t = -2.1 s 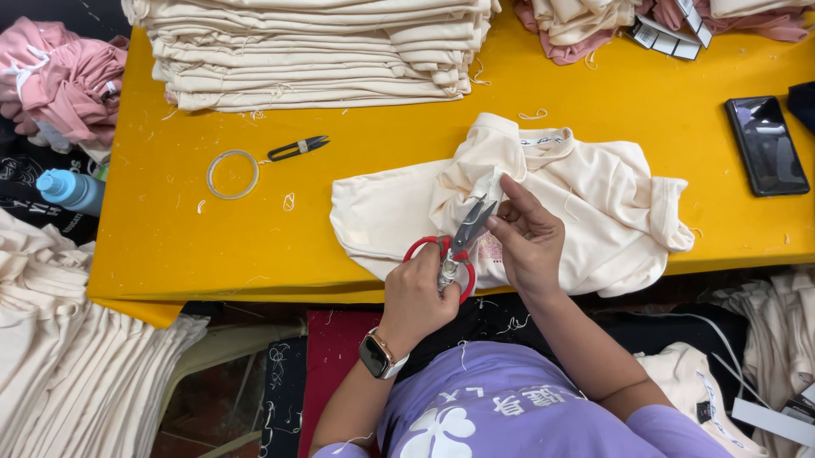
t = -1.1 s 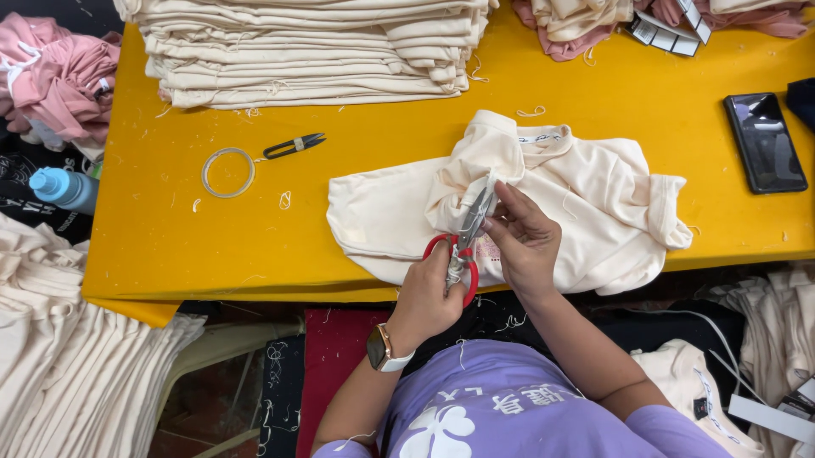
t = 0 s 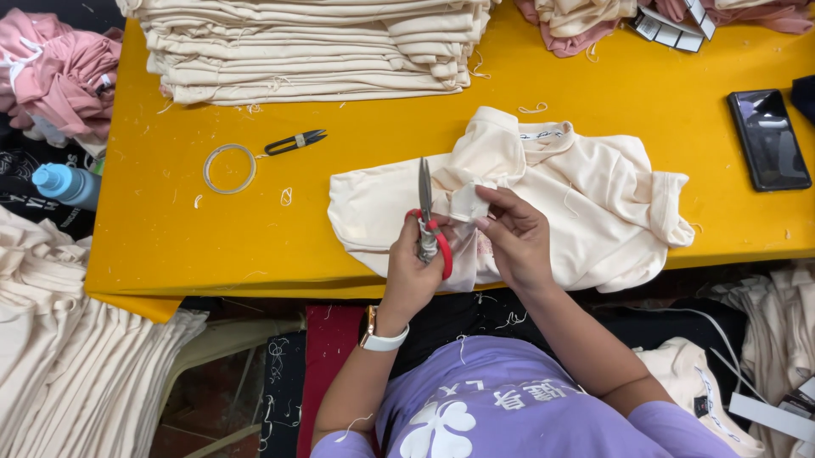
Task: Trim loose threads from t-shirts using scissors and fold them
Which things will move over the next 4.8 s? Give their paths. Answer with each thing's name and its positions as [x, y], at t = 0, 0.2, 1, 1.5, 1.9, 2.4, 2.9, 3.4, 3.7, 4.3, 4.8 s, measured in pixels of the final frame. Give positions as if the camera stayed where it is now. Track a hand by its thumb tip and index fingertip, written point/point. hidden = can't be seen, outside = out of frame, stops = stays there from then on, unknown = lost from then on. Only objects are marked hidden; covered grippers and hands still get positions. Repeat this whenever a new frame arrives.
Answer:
red-handled scissors: [427, 225] [429, 243] [445, 257] [450, 257] [454, 255] stops
left hand: [452, 241]/[443, 220] [438, 269]/[429, 251] [436, 287]/[435, 271] [441, 289]/[442, 273] [449, 288]/[447, 271] [450, 286]/[448, 268] stops
right hand: [479, 222]/[484, 191] [478, 221]/[489, 185] [474, 224]/[487, 182] [480, 219]/[486, 190] [478, 222]/[490, 183] [482, 222]/[492, 183] [481, 221]/[494, 183] stops

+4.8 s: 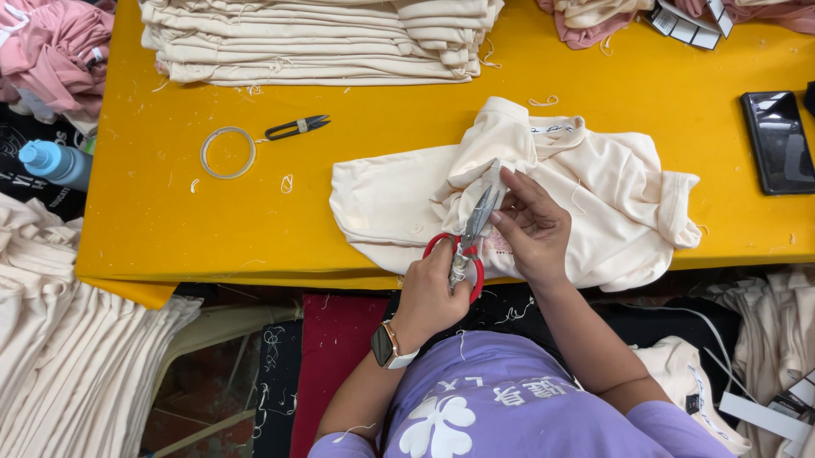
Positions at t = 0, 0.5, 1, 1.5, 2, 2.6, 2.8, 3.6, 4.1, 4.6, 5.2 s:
red-handled scissors: [465, 246] [433, 227] [460, 199] [451, 196] [406, 227] [441, 196] [438, 184] [398, 194] [407, 211] [305, 167] [275, 204]
left hand: [460, 281]/[456, 266] [453, 254]/[444, 229] [468, 214]/[460, 202] [461, 217]/[462, 201] [368, 247]/[388, 219] [457, 217]/[448, 206] [453, 206]/[450, 195] [433, 207]/[420, 190] [413, 221]/[401, 213] [321, 194]/[297, 167] [439, 212]/[451, 201]
right hand: [491, 213]/[510, 173] [485, 213]/[504, 164] [474, 217]/[493, 165] [472, 219]/[485, 172] [476, 217]/[492, 164] [470, 216]/[488, 167] [471, 216]/[488, 166] [474, 218]/[481, 177] [468, 218]/[478, 175] [477, 197]/[485, 150] [471, 197]/[483, 146]

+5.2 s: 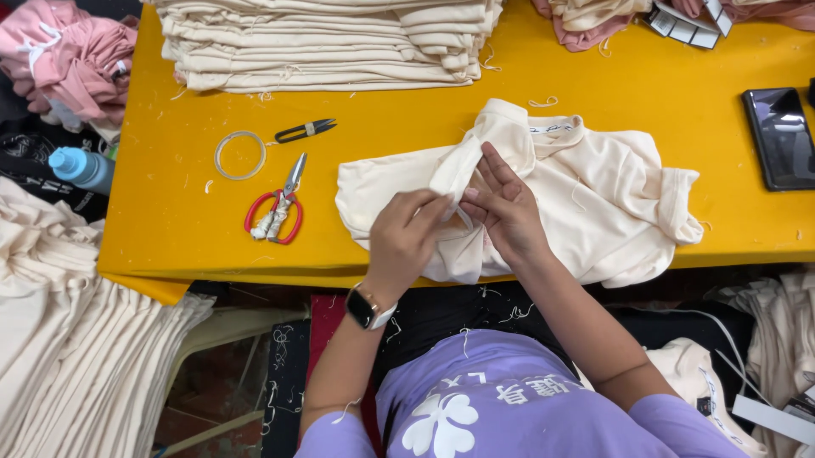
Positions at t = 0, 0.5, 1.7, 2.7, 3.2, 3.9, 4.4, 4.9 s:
black thread snips: [306, 130] [306, 130] [306, 130] [306, 130] [306, 130] [312, 134] [326, 157] [438, 205]
left hand: [439, 210]/[450, 198] [449, 204]/[455, 200] [447, 221]/[439, 198] [490, 228]/[491, 221] [483, 228]/[483, 225] [321, 137]/[307, 131] [332, 166]/[313, 157] [445, 217]/[438, 190]
right hand: [472, 196]/[484, 147] [477, 202]/[487, 187] [483, 200]/[480, 206] [501, 212]/[502, 236] [494, 205]/[498, 234] [494, 198]/[488, 212] [491, 193]/[491, 216] [480, 194]/[493, 225]

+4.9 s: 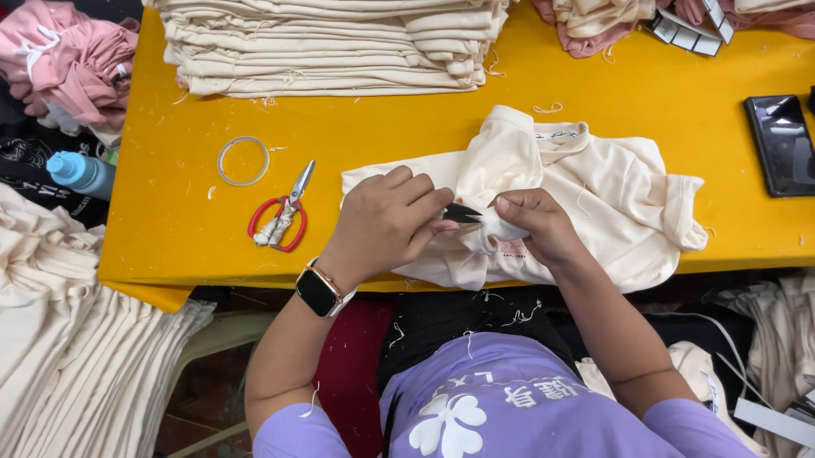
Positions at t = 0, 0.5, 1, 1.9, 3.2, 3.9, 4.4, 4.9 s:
cream t-shirt with pink logo: [535, 200] [536, 200] [536, 200] [517, 194] [534, 240] [547, 170] [555, 162] [552, 156]
black thread snips: [452, 212] [460, 217] [467, 221] [264, 176] stops
left hand: [457, 224]/[450, 197] [463, 227]/[460, 200] [472, 229]/[467, 204] [387, 194]/[361, 208] [276, 124]/[203, 96] [398, 251]/[396, 240] [445, 249]/[447, 230] [482, 212]/[479, 182]
right hand: [491, 200]/[503, 231] [493, 204]/[502, 236] [490, 208]/[498, 237] [655, 249]/[669, 259] unknown

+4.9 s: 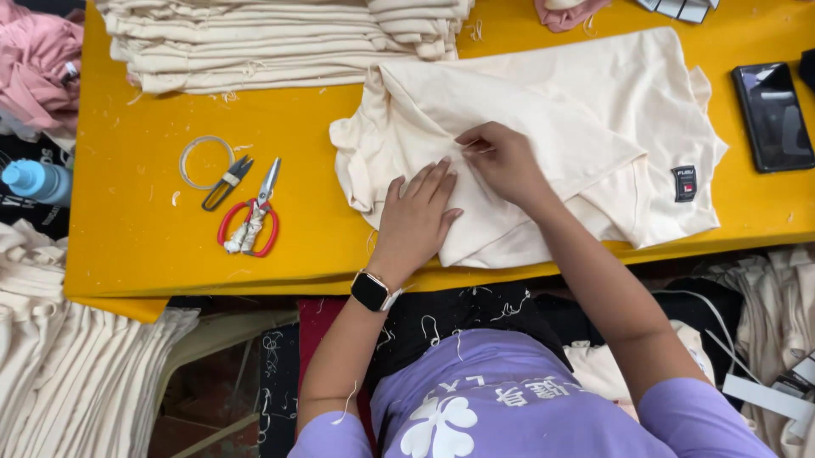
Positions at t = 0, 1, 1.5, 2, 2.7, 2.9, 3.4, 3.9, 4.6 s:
cream t-shirt with pink logo: [528, 146] [534, 139] [531, 142] [527, 142] [512, 151] stops
black thread snips: [228, 182] [343, 126] [463, 138] [450, 173] [449, 183] [450, 183] [472, 180] [448, 166] [450, 178]
left hand: [457, 210]/[453, 177] [338, 139]/[337, 125] [467, 145]/[455, 136] [456, 178]/[453, 183] [456, 186]/[447, 191] [458, 191]/[450, 188] [469, 184]/[463, 183] [452, 171]/[452, 181] [449, 184]/[447, 189]
right hand: [470, 153]/[467, 140] [478, 128]/[481, 126] [487, 124]/[487, 125] [491, 165]/[489, 165] [486, 177]/[488, 178] [496, 168]/[491, 172] [498, 165]/[491, 173] [481, 176]/[480, 171] [476, 180]/[480, 173]

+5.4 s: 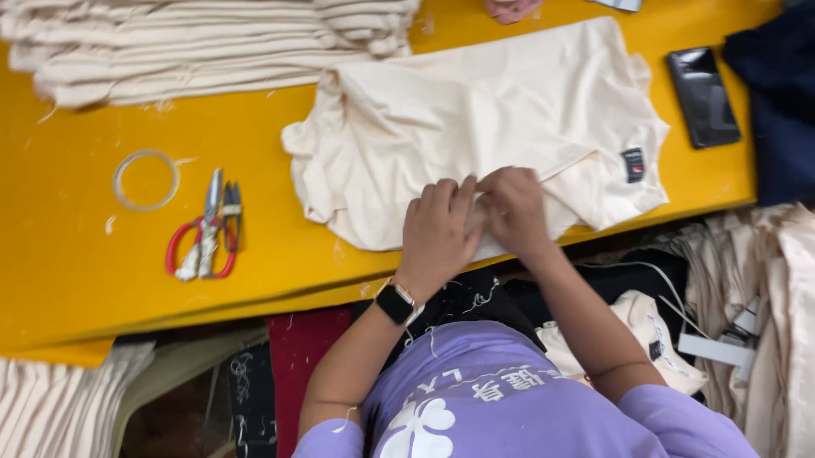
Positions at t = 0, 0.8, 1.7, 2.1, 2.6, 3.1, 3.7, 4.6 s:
cream t-shirt with pink logo: [474, 140] [482, 159] [498, 152] [498, 154] [495, 161] [496, 157] [472, 175] [474, 154]
red-handled scissors: [208, 226] [208, 226] [208, 226] [208, 226] [208, 226] [208, 226] [208, 226] [134, 234]
left hand: [476, 222]/[465, 180] [271, 237]/[254, 229] [233, 213]/[231, 184] [277, 229]/[250, 184] [297, 258]/[319, 210] [299, 237]/[263, 218] [217, 249]/[212, 202] [162, 257]/[124, 246]
right hand: [480, 193]/[479, 189] [643, 203]/[632, 201] [725, 185]/[718, 167] [729, 145]/[723, 119] unknown

